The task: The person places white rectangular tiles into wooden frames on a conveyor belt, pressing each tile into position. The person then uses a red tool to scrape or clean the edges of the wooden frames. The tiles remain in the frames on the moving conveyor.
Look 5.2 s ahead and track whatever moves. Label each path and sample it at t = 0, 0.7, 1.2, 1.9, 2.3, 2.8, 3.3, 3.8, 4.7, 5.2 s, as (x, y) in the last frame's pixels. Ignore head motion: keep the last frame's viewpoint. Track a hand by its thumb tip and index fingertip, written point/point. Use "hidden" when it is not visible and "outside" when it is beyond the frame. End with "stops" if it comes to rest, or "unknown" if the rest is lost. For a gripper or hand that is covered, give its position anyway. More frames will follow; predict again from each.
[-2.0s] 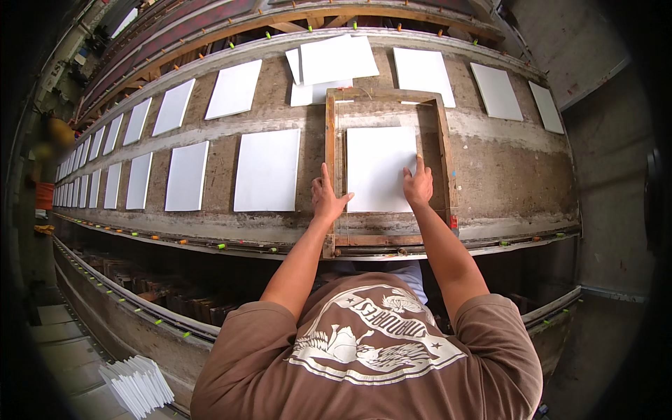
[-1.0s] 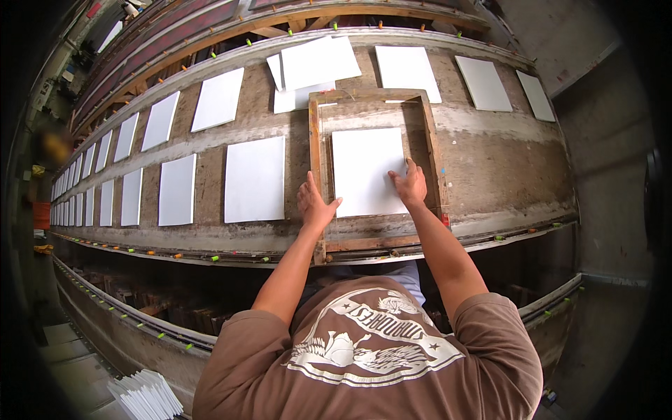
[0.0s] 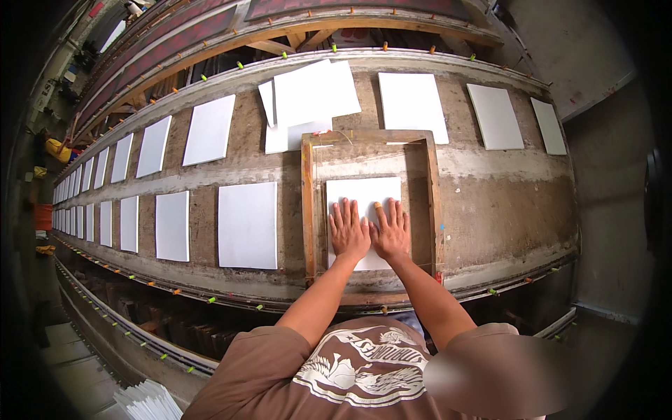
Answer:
left hand: (365, 221)/(352, 202) (374, 225)/(351, 205) (365, 230)/(346, 207) (361, 223)/(345, 203) (361, 222)/(346, 204) (361, 229)/(345, 210) (358, 225)/(347, 209) (357, 219)/(344, 205) (309, 236)/(295, 232) (311, 238)/(303, 234)
right hand: (371, 224)/(379, 204) (376, 167)/(380, 179) (328, 177)/(332, 183) (378, 225)/(382, 235) (381, 219)/(382, 230) (317, 178)/(325, 183) (357, 191)/(362, 201) (364, 230)/(368, 236) (423, 242)/(441, 227) (430, 241)/(443, 222)

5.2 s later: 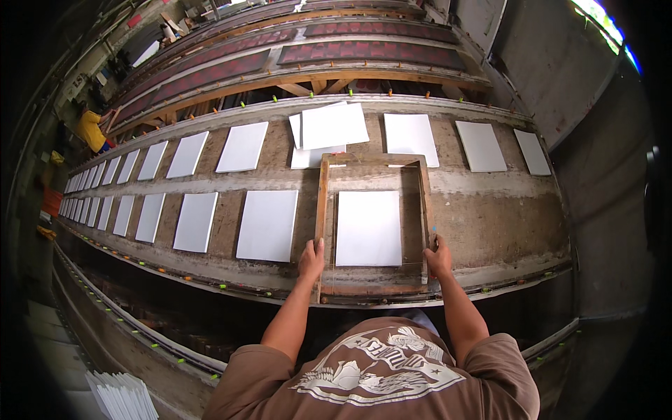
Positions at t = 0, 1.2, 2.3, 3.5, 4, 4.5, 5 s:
rectangular wooden frame: (375, 226) (449, 201) (463, 217) stops
left hand: (321, 241)/(314, 241) (395, 224)/(391, 226) (413, 239)/(405, 236) (412, 244)/(404, 241) (413, 236)/(403, 236) (378, 198)/(369, 197) (355, 178)/(351, 179)
right hand: (426, 251)/(437, 236) (489, 231)/(496, 219) (497, 241)/(503, 229) (494, 242)/(502, 228) (487, 232)/(499, 215) (389, 189)/(394, 182) (361, 144)/(363, 149)

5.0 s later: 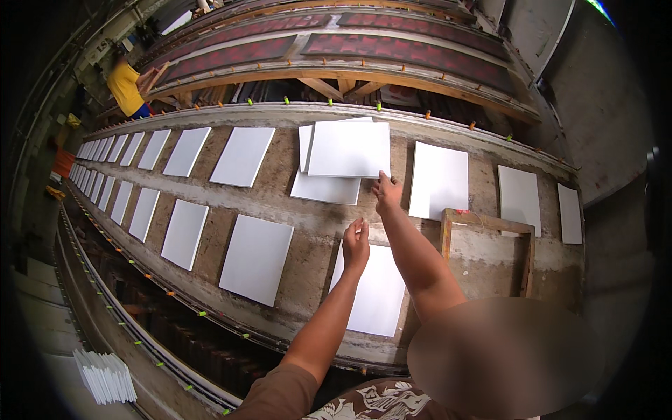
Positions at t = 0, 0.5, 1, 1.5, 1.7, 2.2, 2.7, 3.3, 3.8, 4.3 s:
white rectangular tile: (350, 149) (388, 165) (468, 256) (488, 286) (482, 293) (475, 297) stops
left hand: (367, 222)/(362, 218) (345, 225)/(339, 221) (423, 254)/(418, 244) (445, 297)/(438, 280) (437, 304)/(433, 290) (435, 304)/(425, 300) (438, 308)/(424, 308) stops
right hand: (384, 172)/(386, 178) (435, 177)/(428, 179) (508, 216)/(502, 213) (497, 281)/(506, 269) (492, 286)/(501, 274) (486, 289)/(494, 278) (485, 290)/(494, 279) (484, 293)/(495, 282) stops

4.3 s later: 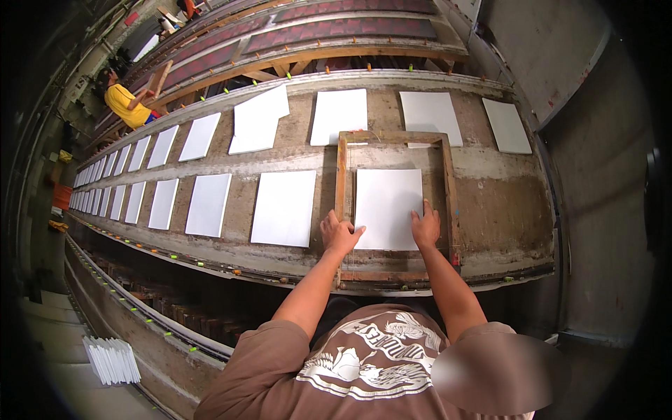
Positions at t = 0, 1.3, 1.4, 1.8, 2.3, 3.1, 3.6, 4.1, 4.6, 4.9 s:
left hand: (364, 229)/(351, 232) (388, 214)/(382, 196) (388, 216)/(381, 198) (387, 220)/(381, 201) (397, 225)/(381, 200) (396, 226)/(378, 202) (396, 225)/(378, 203) (393, 223)/(379, 203) (389, 226)/(378, 204) (378, 220)/(369, 202)
right hand: (413, 213)/(427, 201) (395, 214)/(398, 198) (395, 214)/(397, 198) (397, 187)/(404, 172) (406, 172)/(409, 169) (378, 163)/(381, 168) (400, 175)/(403, 181) (400, 213)/(402, 214) (398, 209)/(403, 204) (387, 205)/(392, 199)

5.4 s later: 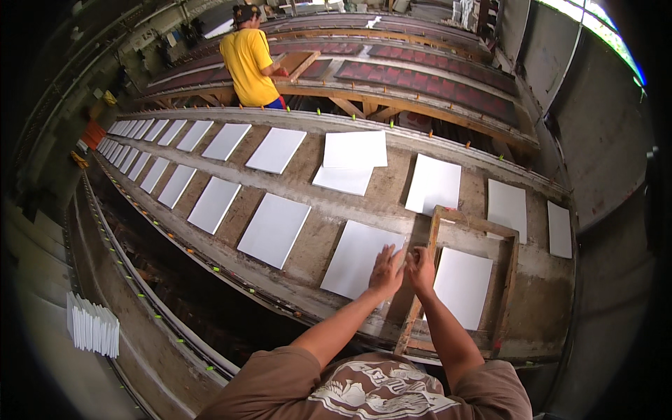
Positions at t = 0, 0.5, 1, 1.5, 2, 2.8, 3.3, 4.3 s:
rectangular wooden frame: (464, 286) (464, 286) (464, 286) (464, 286) (464, 286) (462, 286) (463, 287) (514, 284)
white rectangular tile: (355, 149) (355, 149) (355, 149) (358, 152) (377, 204) (380, 217) stops
left hand: (402, 266)/(399, 249) (365, 234)/(357, 218) (361, 214)/(355, 197) (360, 216)/(352, 204) (339, 210)/(337, 213) (405, 285)/(397, 282) (405, 284)/(397, 279) (462, 281)/(454, 277)
right hand: (409, 255)/(415, 249) (372, 223)/(381, 218) (373, 180)/(381, 178) (380, 167)/(386, 166) (392, 240)/(391, 239) (488, 296)/(505, 289) (491, 312)/(503, 303) (532, 305)/(542, 297)

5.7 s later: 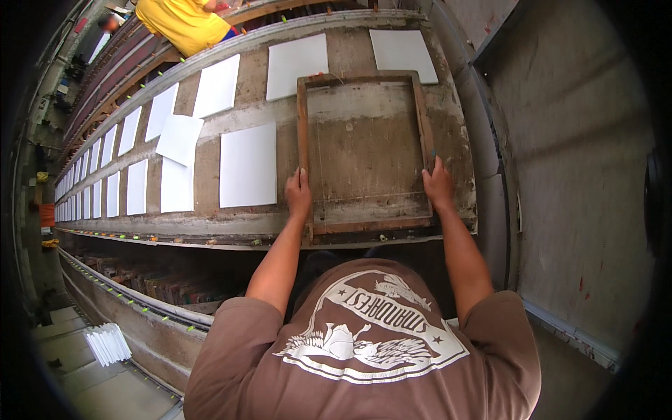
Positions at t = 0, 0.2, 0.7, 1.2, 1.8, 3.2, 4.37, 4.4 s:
white rectangular tile: (180, 140) (180, 140) (180, 140) (180, 140) (180, 140) (229, 119) (360, 147) (359, 147)
left hand: (304, 171)/(299, 167) (305, 172)/(300, 168) (307, 172)/(301, 170) (279, 170)/(277, 167) (190, 171)/(198, 170) (226, 159)/(231, 153) (318, 165)/(300, 154) (317, 165)/(299, 154)
right hand: (425, 170)/(439, 156) (425, 170)/(439, 156) (425, 171)/(441, 156) (340, 157)/(352, 136) (213, 145)/(220, 138) (268, 123)/(281, 112) (382, 131)/(395, 118) (381, 131)/(395, 118)

